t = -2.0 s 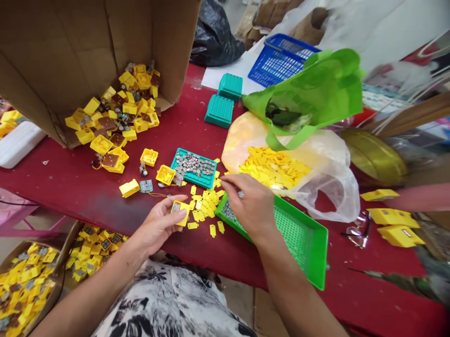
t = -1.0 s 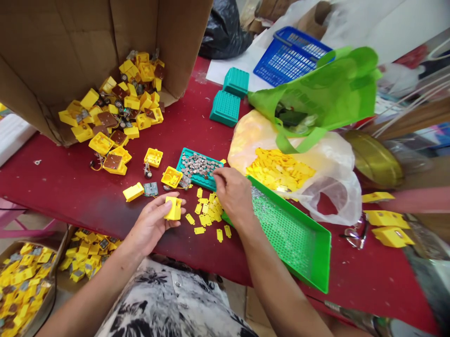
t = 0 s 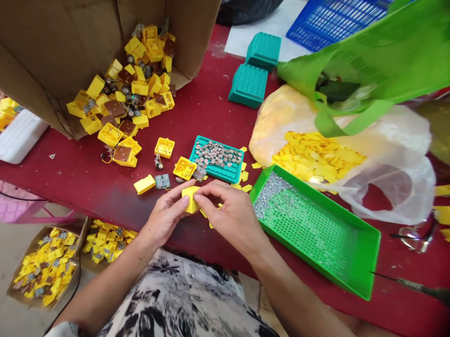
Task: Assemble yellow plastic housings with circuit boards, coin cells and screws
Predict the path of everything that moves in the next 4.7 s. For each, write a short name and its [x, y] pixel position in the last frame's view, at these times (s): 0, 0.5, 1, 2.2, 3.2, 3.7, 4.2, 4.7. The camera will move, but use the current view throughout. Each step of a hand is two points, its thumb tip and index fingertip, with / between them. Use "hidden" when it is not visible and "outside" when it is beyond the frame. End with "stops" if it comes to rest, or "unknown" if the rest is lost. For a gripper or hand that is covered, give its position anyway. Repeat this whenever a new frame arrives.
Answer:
yellow plastic housing: [191, 198] [191, 198] [192, 199] [193, 208] [193, 209] [190, 204] [191, 202] [193, 201]
left hand: [193, 196]/[196, 182] [191, 193]/[195, 183] [192, 195]/[196, 183] [192, 205]/[201, 191] [191, 203]/[202, 199] [185, 197]/[198, 191] [187, 196]/[197, 187] [191, 198]/[196, 184]
right hand: [196, 195]/[192, 200] [206, 192]/[203, 195] [206, 196]/[204, 201] [189, 204]/[210, 205] [209, 204]/[194, 201] [214, 164]/[210, 168] [211, 167]/[208, 172] [198, 196]/[198, 200]

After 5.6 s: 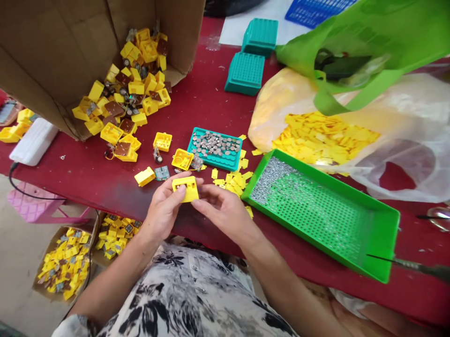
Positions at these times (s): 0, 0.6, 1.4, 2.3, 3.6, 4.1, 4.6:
yellow plastic housing: [186, 189] [198, 206] [180, 201] [187, 202] [191, 212] [208, 213] [224, 207]
small yellow battery cover: hidden hidden [203, 197] [199, 198] [192, 205] [213, 208] [225, 203]
left hand: [190, 186]/[192, 175] [205, 200]/[202, 189] [185, 198]/[182, 184] [196, 204]/[189, 185] [189, 201]/[195, 201] [217, 220]/[215, 203] [238, 211]/[224, 193]
right hand: [192, 199]/[194, 193] [209, 200]/[213, 205] [209, 199]/[204, 201] [206, 197]/[199, 195] [194, 202]/[194, 202] [221, 215]/[223, 208] unknown

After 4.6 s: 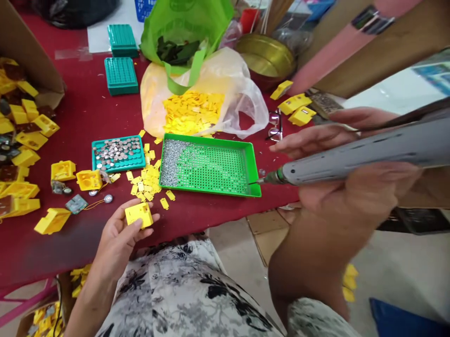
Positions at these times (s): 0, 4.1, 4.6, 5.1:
yellow plastic housing: [139, 216] [177, 230] [111, 295] hidden
grey electric screwdriver: [369, 154] hidden [214, 189] [214, 189]
small yellow battery cover: [139, 212] [176, 226] hidden hidden
left hand: [145, 216]/[140, 201] [174, 229]/[183, 213] [119, 297]/[127, 289] [48, 297]/[63, 287]

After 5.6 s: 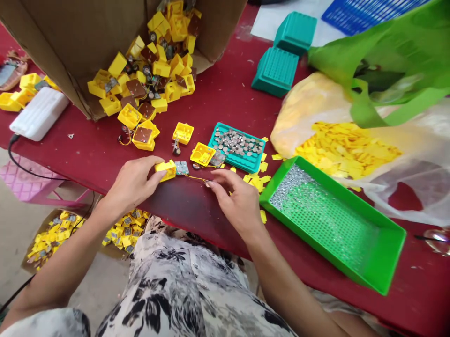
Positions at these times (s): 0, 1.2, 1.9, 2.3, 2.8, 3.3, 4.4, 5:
yellow plastic housing: [165, 170] [189, 192] [213, 202] [218, 201] [213, 205] [221, 220] [205, 213] [223, 224]
grey circuit board with wired buzzer: [181, 168] [198, 179] [213, 178] [223, 184] [222, 191] [235, 202] [209, 233] [228, 232]
left hand: [167, 171]/[165, 166] [181, 178]/[198, 189] [218, 202]/[215, 187] [226, 205]/[223, 194] [231, 209]/[219, 199] [236, 225]/[227, 209] [220, 220]/[220, 212] [222, 237]/[229, 207]
right hand: [210, 179]/[206, 177] [224, 196]/[222, 193] [222, 207]/[217, 206] [222, 208]/[226, 215] [244, 208]/[245, 200] [247, 189]/[228, 199] [233, 241]/[215, 243] [240, 231]/[229, 232]

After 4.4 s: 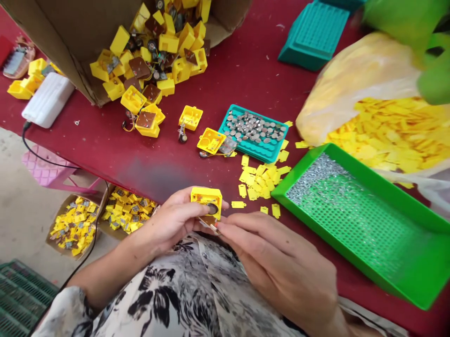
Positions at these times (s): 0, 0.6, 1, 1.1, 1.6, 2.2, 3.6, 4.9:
yellow plastic housing: [206, 202] [224, 214] [222, 218] stops
grey circuit board with wired buzzer: [208, 223] [229, 223] [230, 222] [231, 222] [233, 221] [230, 230] [227, 224] [226, 218]
left hand: [221, 211]/[223, 203] [222, 228]/[234, 198] [230, 235]/[235, 199] [232, 240]/[234, 201] [236, 234]/[236, 202] [224, 246]/[246, 204] [235, 240]/[236, 202] [231, 214]/[234, 197]
right hand: [234, 233]/[213, 233] [243, 223]/[230, 224] [244, 219]/[239, 217] [245, 219]/[240, 218] [247, 219]/[243, 219] [243, 224]/[232, 229] [236, 215]/[225, 221] [243, 217]/[235, 213]

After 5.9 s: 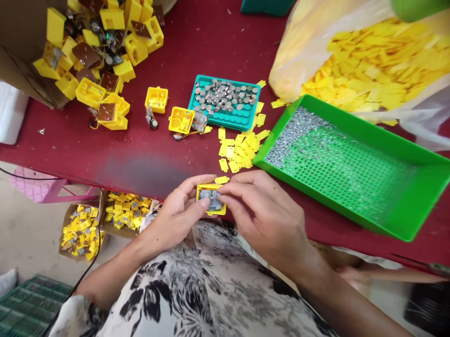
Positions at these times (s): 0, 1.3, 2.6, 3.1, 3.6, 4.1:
left hand: [214, 199]/[218, 181] [210, 201]/[216, 186] [212, 196]/[212, 181] [206, 199]/[212, 180] [209, 204]/[210, 180] [202, 199]/[208, 179]
right hand: [222, 192]/[218, 194] [219, 196]/[215, 200] [219, 192]/[215, 191] [215, 193]/[208, 195] [216, 193]/[212, 197] [211, 194]/[209, 195]

